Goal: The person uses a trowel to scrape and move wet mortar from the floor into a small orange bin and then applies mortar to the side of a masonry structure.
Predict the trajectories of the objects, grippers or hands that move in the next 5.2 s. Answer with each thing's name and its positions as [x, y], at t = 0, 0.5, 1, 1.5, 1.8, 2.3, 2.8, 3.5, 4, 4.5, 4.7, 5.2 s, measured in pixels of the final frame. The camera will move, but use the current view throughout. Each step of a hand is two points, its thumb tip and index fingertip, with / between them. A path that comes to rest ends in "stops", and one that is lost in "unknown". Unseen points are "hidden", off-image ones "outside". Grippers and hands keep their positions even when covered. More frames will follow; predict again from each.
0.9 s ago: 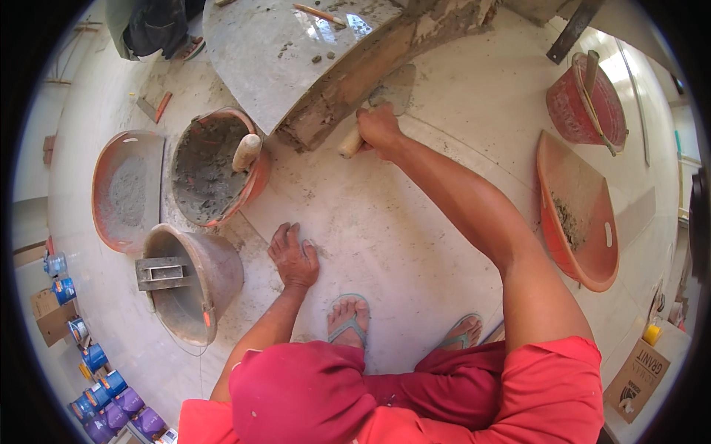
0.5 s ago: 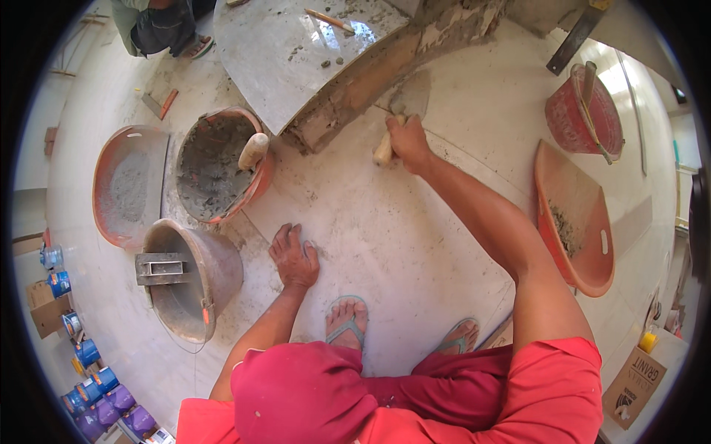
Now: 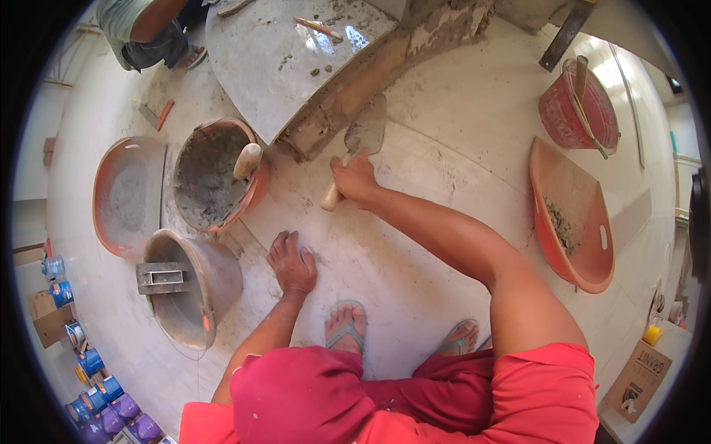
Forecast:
wooden-handled pointed trowel: [357, 153] [419, 118] [532, 151] [584, 207] [575, 197] [587, 227] [546, 202] [510, 214] [440, 232] hidden hidden hidden
orange scoop bin with mortar debris: [571, 218] [571, 218] [571, 218] [571, 218] [571, 218] [571, 218] [571, 218] [532, 214] [462, 216] [471, 245] stops
left hand: [305, 251]/[296, 233] [324, 243]/[314, 224] [309, 248]/[298, 231] [309, 247]/[298, 231] [304, 248]/[293, 230] [308, 247]/[297, 230] [311, 246]/[300, 230] [313, 249]/[301, 234] [310, 299]/[302, 281] [280, 396]/[274, 405] [280, 388]/[274, 398] [274, 374]/[264, 385]
right hand: [331, 158]/[351, 154] [402, 117]/[415, 117] [522, 168]/[531, 156] [574, 238]/[588, 220] [568, 229]/[575, 224] [588, 250]/[594, 242] [547, 223]/[550, 214] [506, 238]/[514, 224] [433, 228]/[440, 213] [165, 420]/[156, 424] unknown

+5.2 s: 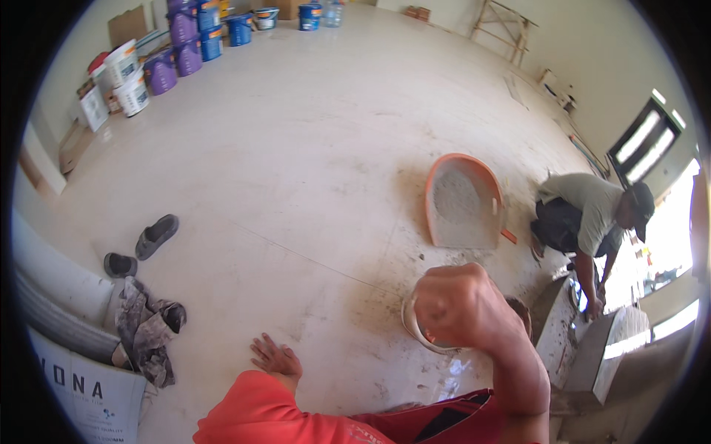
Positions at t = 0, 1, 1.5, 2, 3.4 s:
left hand: [285, 349]/[262, 334] [260, 342]/[245, 328] [262, 339]/[249, 324] [279, 333]/[268, 317] [346, 356]/[341, 341]
right hand: [425, 309]/[436, 311] [409, 342]/[406, 336] [483, 360]/[488, 344] [496, 442]/[500, 440] outside

